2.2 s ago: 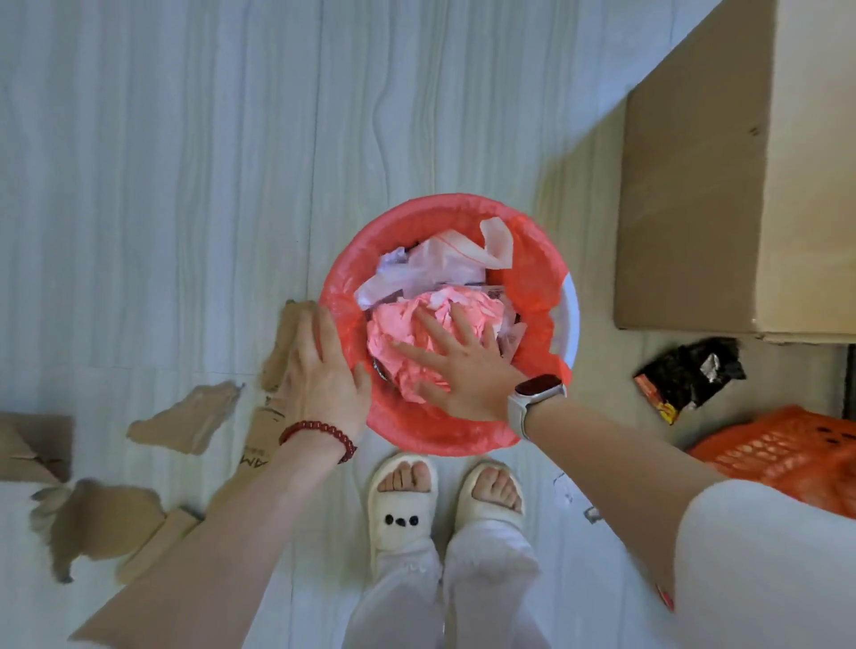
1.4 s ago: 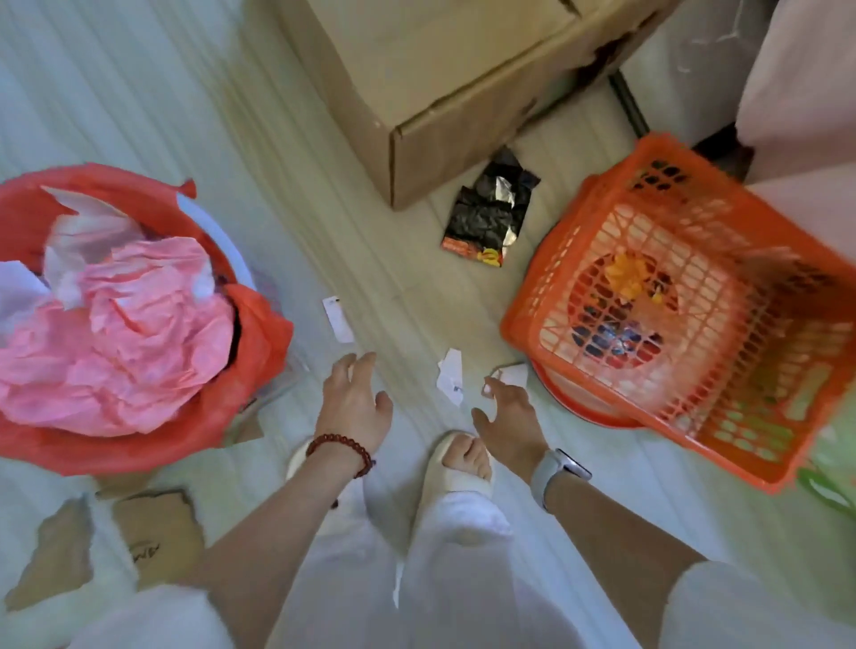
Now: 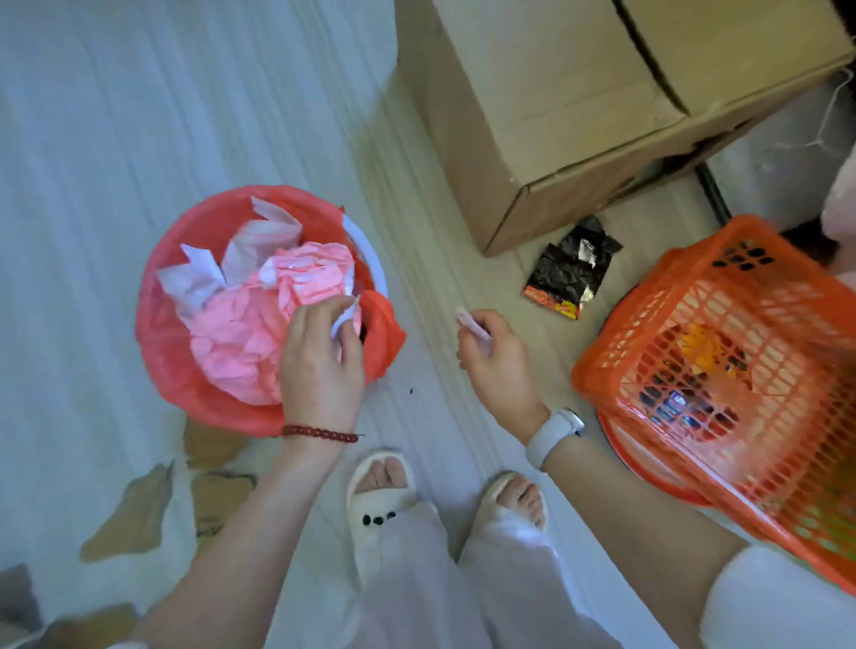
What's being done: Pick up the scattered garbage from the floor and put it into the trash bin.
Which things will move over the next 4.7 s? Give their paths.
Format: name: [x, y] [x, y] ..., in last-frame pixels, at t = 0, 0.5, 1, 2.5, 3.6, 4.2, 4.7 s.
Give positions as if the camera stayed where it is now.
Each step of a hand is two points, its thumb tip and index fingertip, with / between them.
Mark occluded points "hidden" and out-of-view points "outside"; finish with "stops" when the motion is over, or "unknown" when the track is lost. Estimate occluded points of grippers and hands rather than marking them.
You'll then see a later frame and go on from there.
black snack wrapper: [571, 269] [571, 269] [571, 269] [239, 270] [288, 300] [256, 302] [282, 321]
narrow white paper scrap: [344, 318] [311, 268] [311, 268] hidden hidden hidden hidden
small white paper scrap: [472, 325] [336, 288] [336, 288] hidden hidden hidden hidden
angular white paper scrap: [510, 409] [510, 409] [510, 409] [231, 340] hidden [280, 356] [280, 356]
left hand: [347, 327]/[354, 304] [256, 285]/[253, 253] [493, 398]/[498, 363] [263, 365]/[227, 304] [290, 350]/[264, 331] [307, 357]/[228, 290] [326, 350]/[255, 304]
right hand: [467, 331]/[458, 329] [375, 270]/[360, 247] [539, 364]/[537, 340] [284, 317]/[271, 305] [327, 343]/[286, 311] [299, 360]/[265, 299] [333, 374]/[281, 310]

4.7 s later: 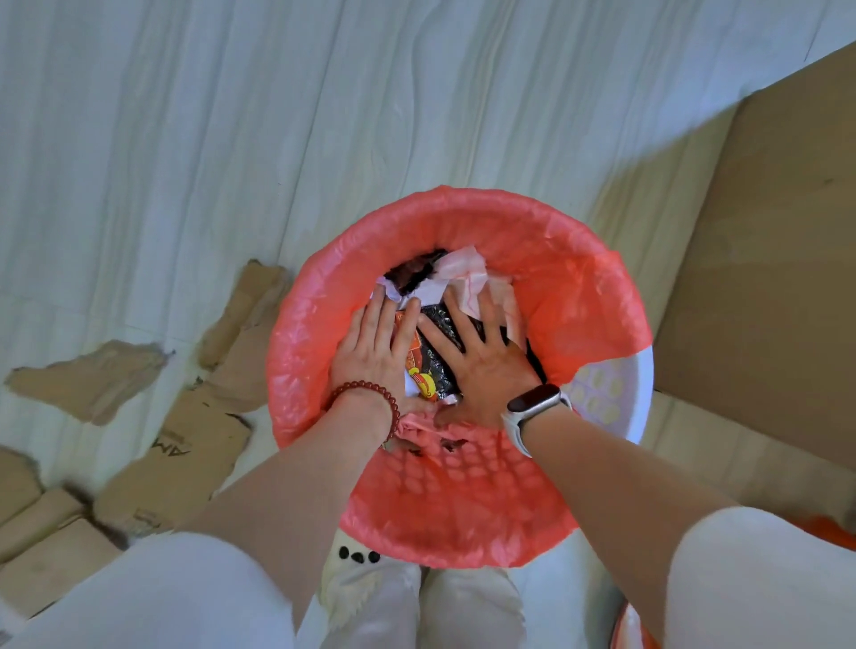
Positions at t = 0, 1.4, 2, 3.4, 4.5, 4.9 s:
black snack wrapper: [439, 351] [477, 377] stops

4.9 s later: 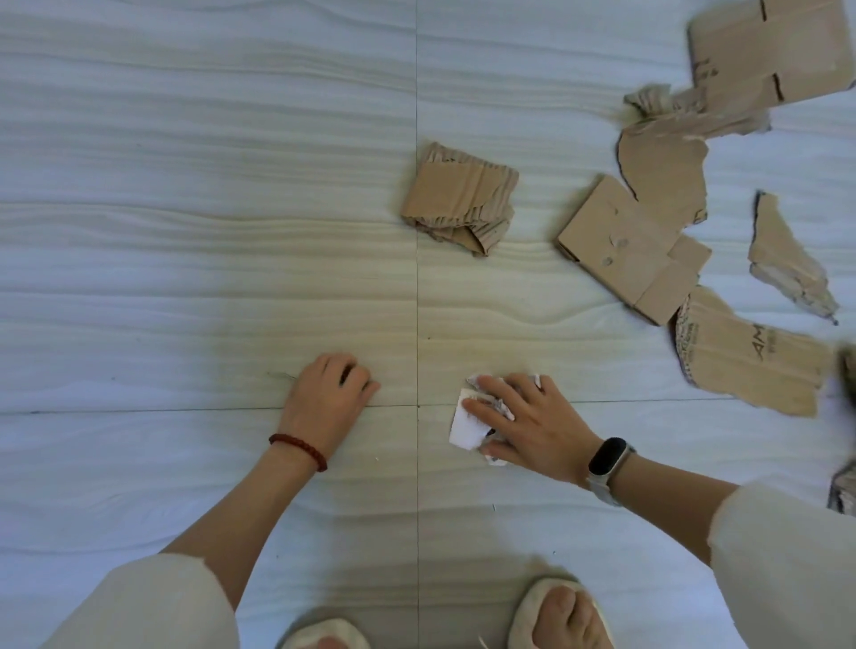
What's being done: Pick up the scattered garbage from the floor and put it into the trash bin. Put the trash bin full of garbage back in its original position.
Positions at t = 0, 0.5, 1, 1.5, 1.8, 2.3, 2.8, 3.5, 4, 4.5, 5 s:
bunch of crumpled paper and wrappers: [481, 419] [497, 413] [826, 489] hidden hidden outside outside stops
small crumpled white paper: [393, 381] [468, 387] [700, 407] hidden hidden [417, 385] [345, 363] stops
green striped strip: hidden hidden hidden hidden hidden outside [360, 437] stops
left hand: [369, 374]/[353, 384] [407, 365]/[392, 373] [706, 353]/[654, 370] unknown
right hand: [478, 440]/[472, 398] [511, 407]/[496, 400] outside unknown

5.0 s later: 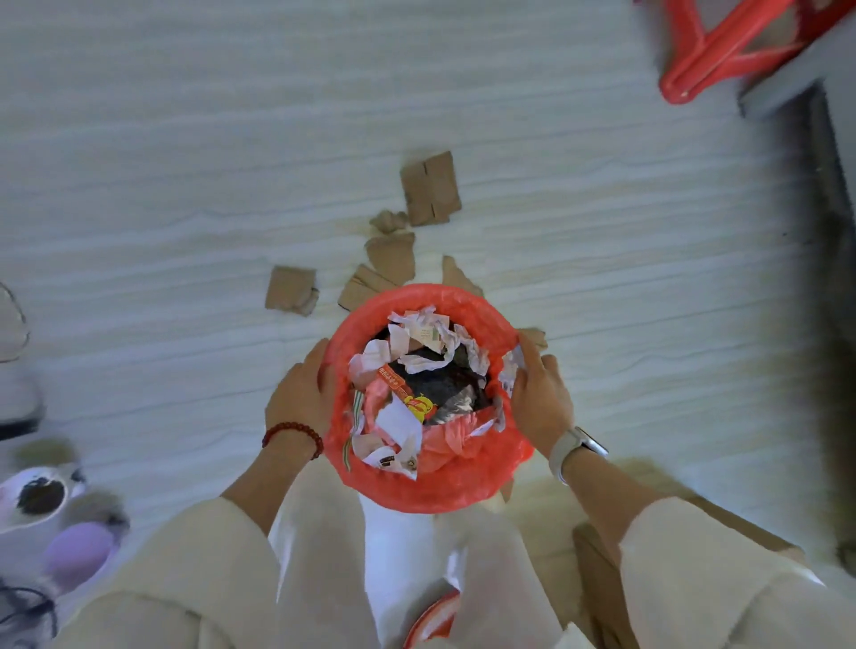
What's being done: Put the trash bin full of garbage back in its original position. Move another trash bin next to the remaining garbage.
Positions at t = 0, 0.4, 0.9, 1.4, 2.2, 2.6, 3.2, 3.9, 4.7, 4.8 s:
white mesh trash bin with red liner: [427, 397] [192, 302] outside outside outside outside outside outside hidden hidden
left hand: [331, 360]/[325, 336] outside outside outside outside outside outside outside outside outside
right hand: [523, 372]/[518, 332] [228, 220]/[215, 172] outside outside outside outside outside outside outside outside

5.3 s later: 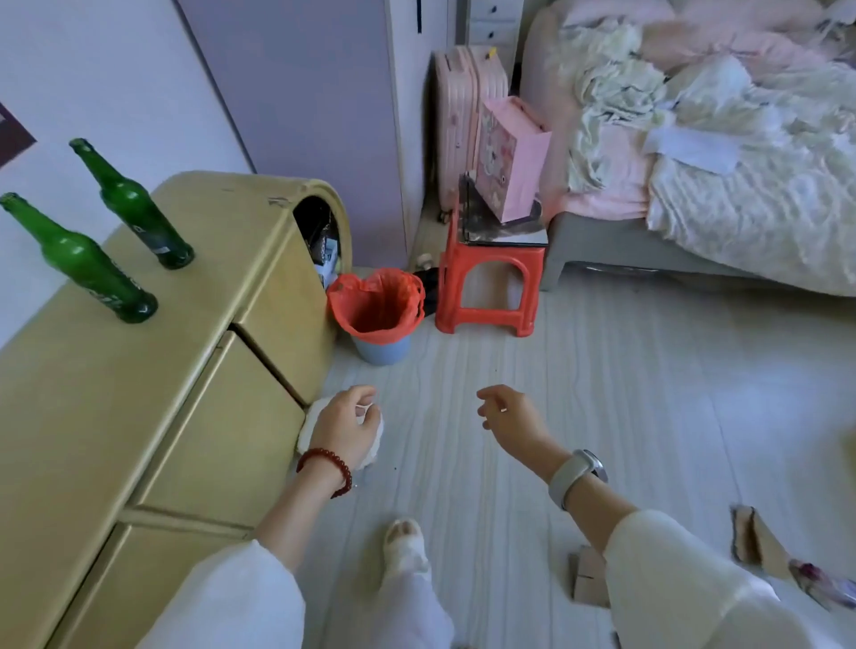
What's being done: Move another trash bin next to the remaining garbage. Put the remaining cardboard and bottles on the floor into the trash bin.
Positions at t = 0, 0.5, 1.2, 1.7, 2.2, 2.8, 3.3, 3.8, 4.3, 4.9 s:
blue trash bin with red liner: [379, 314] [379, 314] [379, 320] [403, 315] [460, 288] [676, 356] [834, 394] outside outside outside
left hand: [372, 403]/[375, 391] [345, 263]/[341, 258] [357, 312]/[338, 300] [364, 296]/[358, 287] [426, 240]/[424, 230] [677, 287]/[688, 281] outside outside outside outside
right hand: [489, 396]/[474, 391] [430, 261]/[425, 259] [407, 296]/[405, 279] [436, 287]/[435, 275] [513, 275]/[522, 261] [754, 379]/[780, 372] outside outside outside outside

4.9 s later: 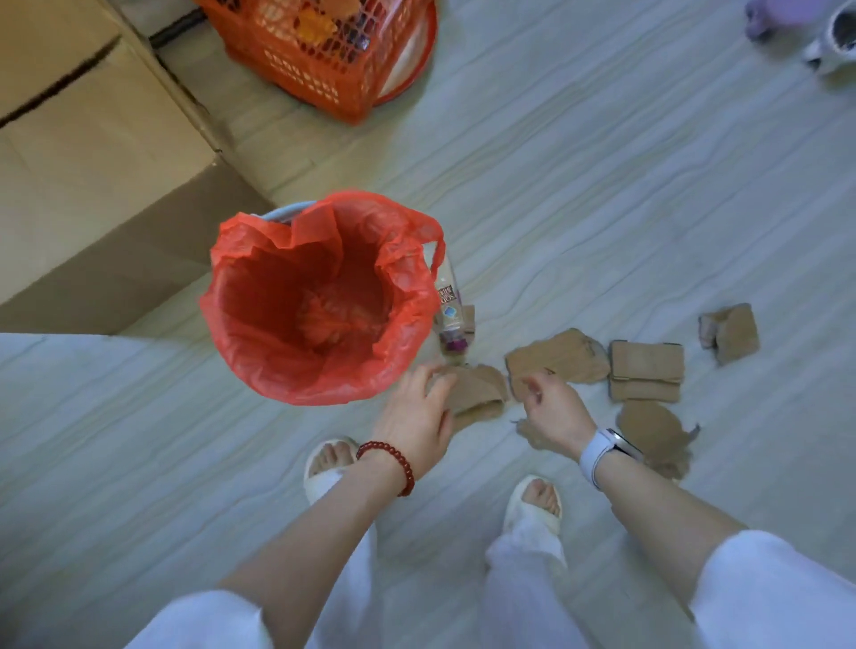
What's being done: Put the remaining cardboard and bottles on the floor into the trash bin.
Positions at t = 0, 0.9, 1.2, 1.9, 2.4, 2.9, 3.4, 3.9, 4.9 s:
clear plastic bottle with purple cap: [448, 305] [448, 305] [448, 305] [448, 305] [448, 305] [444, 291] [449, 286] [511, 263] [394, 348]
folded torn cardboard piece: [475, 393] [460, 390] [460, 370] [319, 287] [325, 313] stops
cardboard piece printed AM: [556, 360] [542, 356] [534, 345] [409, 240] [355, 286] stops
small crumpled cardboard scrap: [463, 325] [463, 325] [463, 325] [463, 325] [463, 325] [463, 325] [472, 326] [555, 280] hidden
left hand: [443, 406]/[448, 376] [486, 399]/[488, 348] [497, 378]/[482, 323] [348, 285]/[270, 249] [473, 350]/[479, 332] [469, 324]/[437, 304] [458, 328]/[437, 313] [478, 299]/[464, 276] [511, 346]/[511, 325]
right hand: [528, 391]/[517, 379] [552, 366]/[581, 330] [551, 338]/[560, 324] [470, 239]/[467, 209] [509, 264]/[497, 249] [474, 314]/[478, 290] [474, 324]/[487, 310] [568, 261]/[590, 251] [546, 304]/[542, 283]

